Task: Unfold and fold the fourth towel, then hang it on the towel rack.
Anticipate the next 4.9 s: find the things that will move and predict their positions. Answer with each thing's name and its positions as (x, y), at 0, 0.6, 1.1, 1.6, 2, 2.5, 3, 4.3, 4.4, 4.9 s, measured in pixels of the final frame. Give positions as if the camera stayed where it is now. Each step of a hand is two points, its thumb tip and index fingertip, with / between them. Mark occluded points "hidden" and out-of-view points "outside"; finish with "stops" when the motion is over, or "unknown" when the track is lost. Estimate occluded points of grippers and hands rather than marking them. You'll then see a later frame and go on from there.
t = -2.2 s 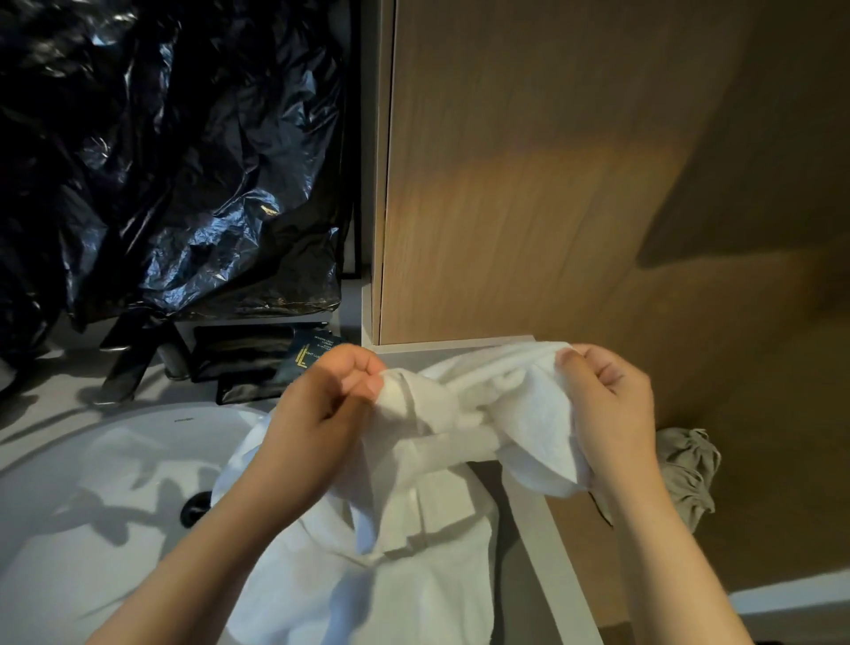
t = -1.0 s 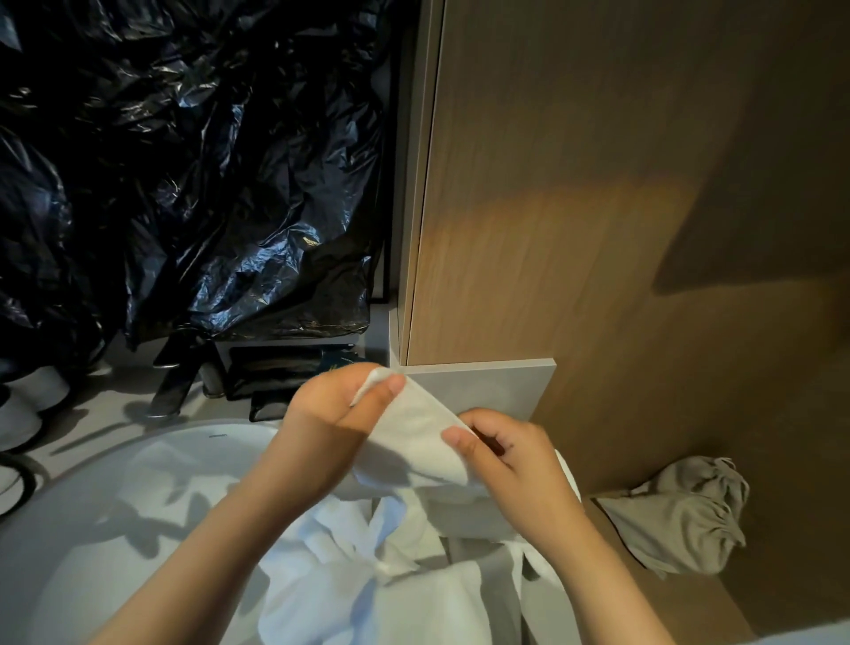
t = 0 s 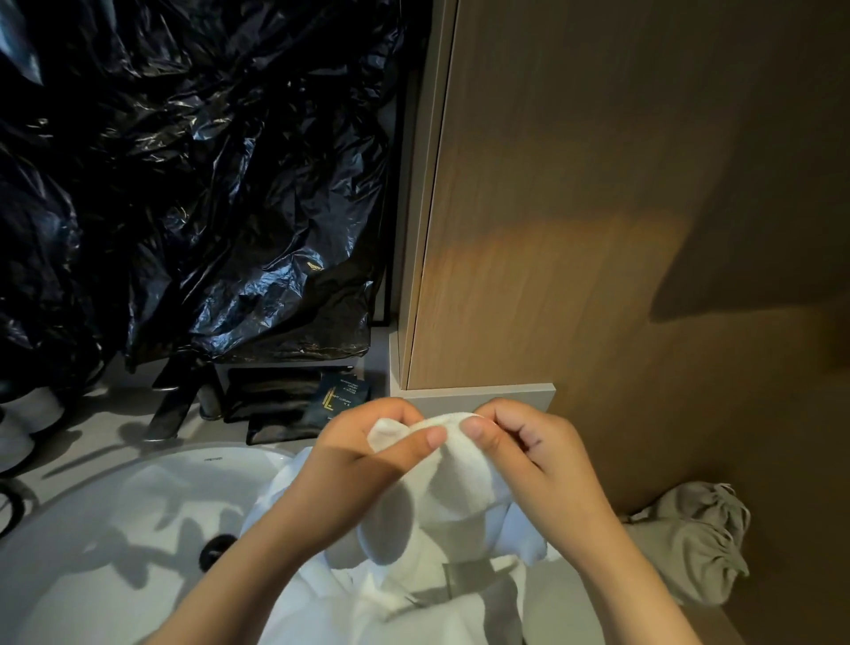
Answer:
white towel: (438, 505) (418, 471) (431, 496) (422, 483) (422, 473) (426, 475) (430, 487) (438, 470) (440, 465) (513, 469)
left hand: (444, 432)/(424, 452) (348, 378)/(327, 400) (439, 419)/(449, 407) (408, 389)/(403, 408) (377, 369)/(379, 389) (389, 370)/(392, 339) (411, 396)/(400, 410) (424, 363)/(426, 387) (410, 360)/(417, 379) (434, 346)/(441, 363)
right hand: (461, 418)/(466, 453) (522, 402)/(503, 414) (455, 399)/(457, 438) (491, 431)/(480, 411) (521, 400)/(521, 410) (473, 386)/(471, 400) (468, 446)/(469, 422) (511, 435)/(508, 451) (523, 439)/(516, 447) (603, 365)/(583, 365)

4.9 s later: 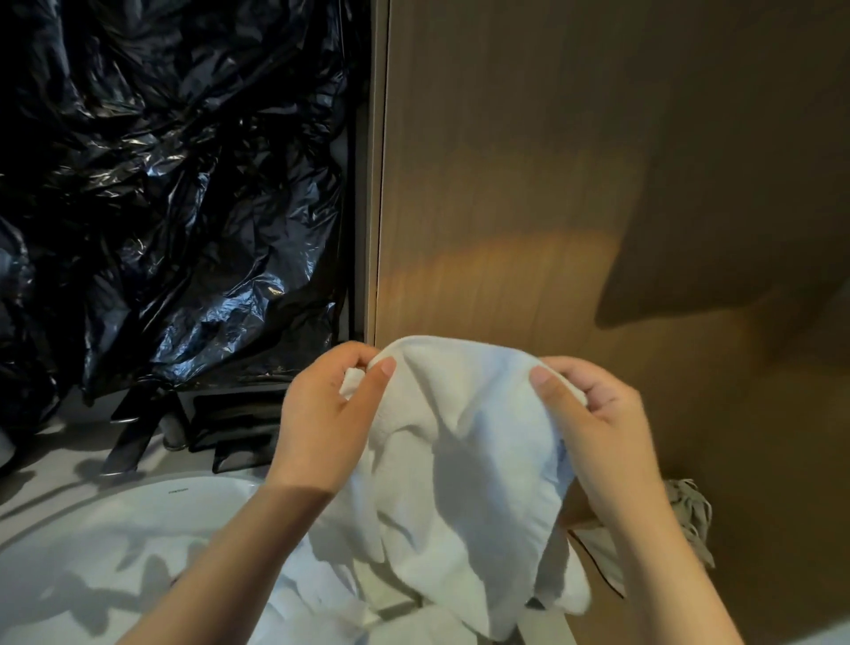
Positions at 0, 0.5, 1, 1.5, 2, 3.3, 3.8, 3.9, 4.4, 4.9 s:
white towel: (458, 472) (398, 505) (385, 511) (398, 524) (401, 529) (386, 402) (386, 421) (381, 420) (379, 424) (380, 434)
left hand: (383, 361)/(390, 377) (340, 429)/(330, 449) (317, 462)/(323, 472) (355, 482)/(367, 486) (374, 486)/(387, 485) (352, 249)/(361, 261) (366, 267)/(352, 299) (352, 262)/(342, 296) (312, 263)/(323, 282) (288, 277)/(299, 298)
right hand: (536, 371)/(517, 372) (465, 432)/(450, 431) (413, 464)/(417, 466) (380, 459)/(378, 471) (380, 465)/(379, 469) (399, 314)/(386, 325) (419, 335)/(425, 371) (429, 347)/(437, 384) (477, 357)/(470, 381) (454, 399)/(483, 421)

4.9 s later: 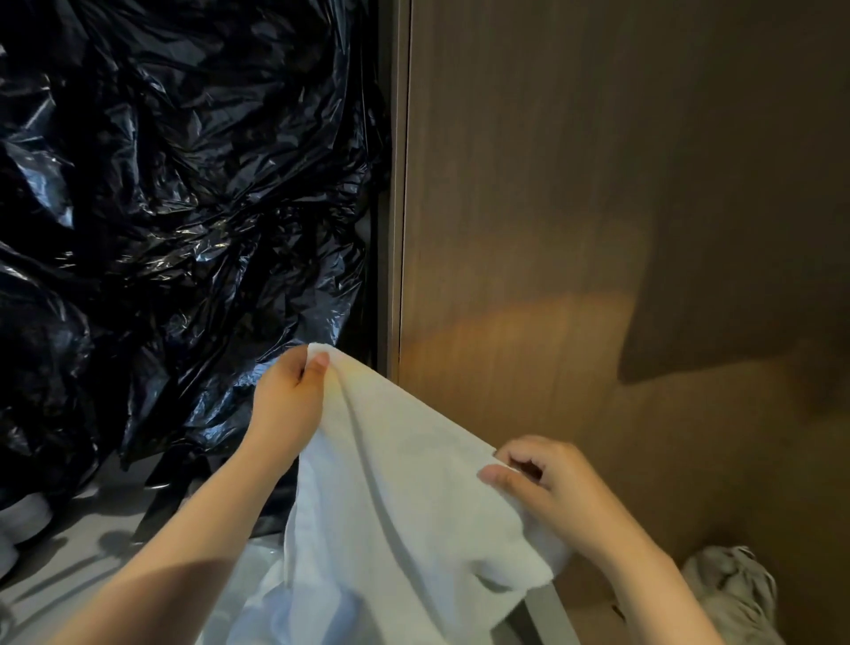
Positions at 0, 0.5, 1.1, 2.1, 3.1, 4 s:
white towel: (405, 505) (399, 520) (401, 522) (384, 540) (412, 538) (415, 535)
left hand: (317, 348)/(327, 367) (324, 363)/(331, 383) (316, 365)/(323, 385) (279, 394)/(282, 414) (292, 400)/(294, 418) (310, 397)/(308, 417)
right hand: (478, 468)/(509, 491) (510, 529)/(511, 538) (533, 536)/(531, 529) (503, 549)/(503, 555) (546, 500)/(546, 521) (557, 538)/(554, 534)

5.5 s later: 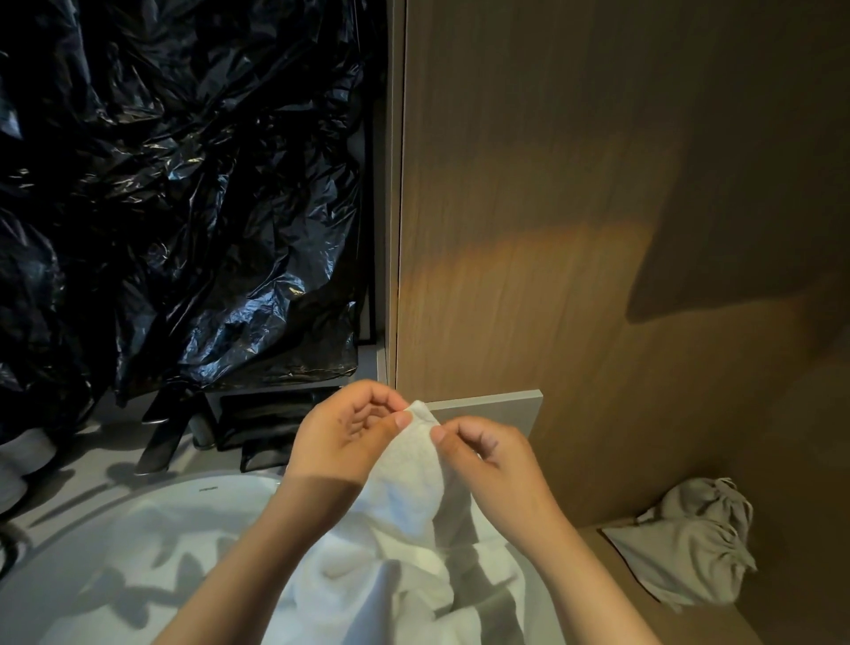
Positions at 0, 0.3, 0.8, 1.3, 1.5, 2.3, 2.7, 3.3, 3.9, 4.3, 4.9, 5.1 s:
white towel: (418, 512) (410, 510) (423, 500) (425, 499) (431, 500) (475, 470) (443, 460) (448, 479) (459, 482) (457, 490) (460, 498) (470, 503)
left hand: (410, 417)/(410, 415) (404, 415)/(405, 412) (418, 418)/(414, 416) (419, 431)/(420, 435) (415, 432)/(413, 445) (422, 430)/(375, 454) (395, 373)/(344, 407) (401, 400)/(407, 401) (411, 395)/(420, 391) (395, 461)/(381, 453) (388, 487)/(379, 507) (414, 527)/(391, 541)
right hand: (434, 428)/(428, 455) (434, 428)/(423, 425) (451, 406)/(442, 407) (448, 397)/(439, 388) (453, 389)/(442, 378) (562, 298)/(556, 282) (592, 316)/(591, 294) (568, 355)/(567, 326) (521, 376)/(530, 376) (535, 370)/(537, 381) (548, 365)/(549, 376) (551, 365)/(551, 374)

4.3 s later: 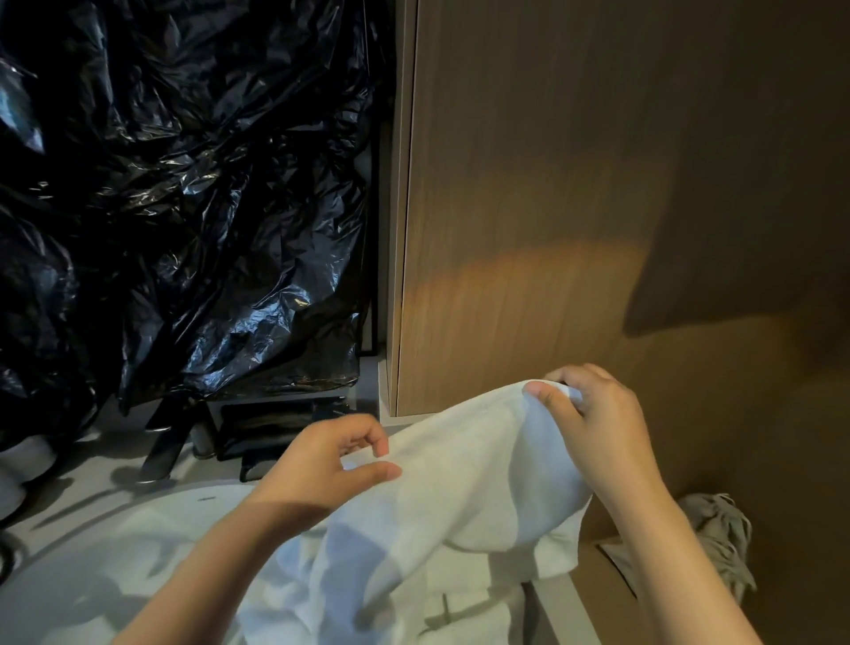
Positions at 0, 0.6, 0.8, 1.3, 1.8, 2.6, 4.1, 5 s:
white towel: (458, 499) (461, 507) (471, 512) (456, 507) (443, 510) (433, 493) (420, 445) (442, 496)
left hand: (398, 470)/(384, 462) (391, 495)/(381, 516) (415, 536)/(392, 550) (381, 486)/(341, 521) (344, 525)/(298, 536) (298, 448)/(288, 462) (316, 309)/(310, 316) (441, 416)/(426, 403)
right hand: (534, 381)/(537, 392) (548, 377)/(548, 387) (550, 377)/(550, 386) (556, 377)/(560, 384) (557, 386)/(560, 396) (565, 388)/(571, 396) (563, 348)/(576, 367) (456, 399)/(456, 405)

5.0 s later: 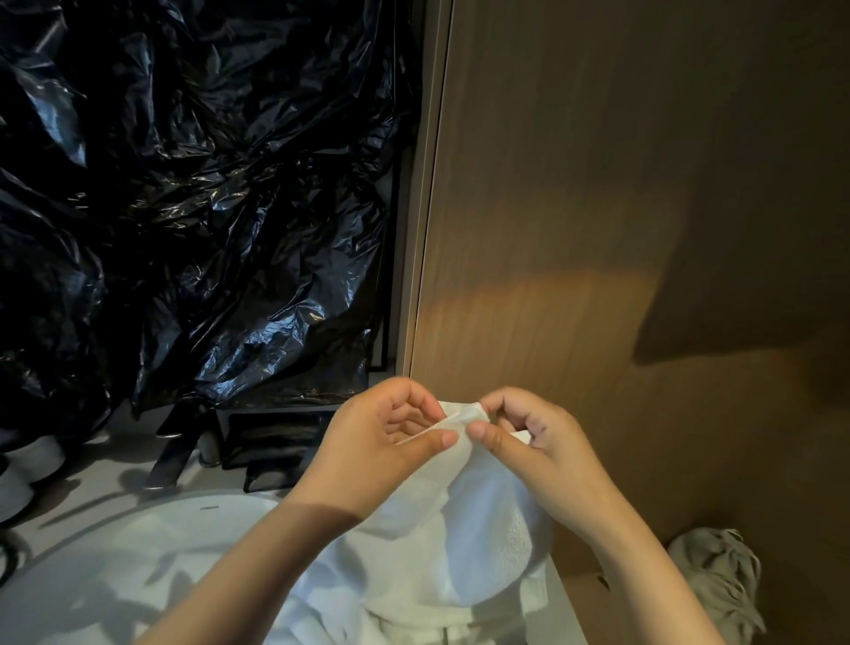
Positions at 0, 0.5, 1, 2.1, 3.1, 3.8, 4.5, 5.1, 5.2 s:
white towel: (452, 519) (483, 500) (484, 497) (486, 502) (470, 490) (476, 521) (484, 560) (474, 569) (475, 570)
left hand: (453, 438)/(439, 424) (420, 503)/(408, 512) (403, 510)/(379, 519) (328, 500)/(336, 492) (322, 444)/(314, 441) (349, 564)/(341, 565) (327, 602)/(331, 598) (303, 640)/(318, 630) outside/(320, 634)
right hand: (469, 422)/(468, 428) (544, 364)/(535, 368) (548, 362)/(541, 366) (572, 367)/(564, 377) (610, 376)/(603, 381) (571, 382)/(567, 388) (572, 432)/(570, 439) (573, 452)/(568, 461) (573, 451)/(569, 461)

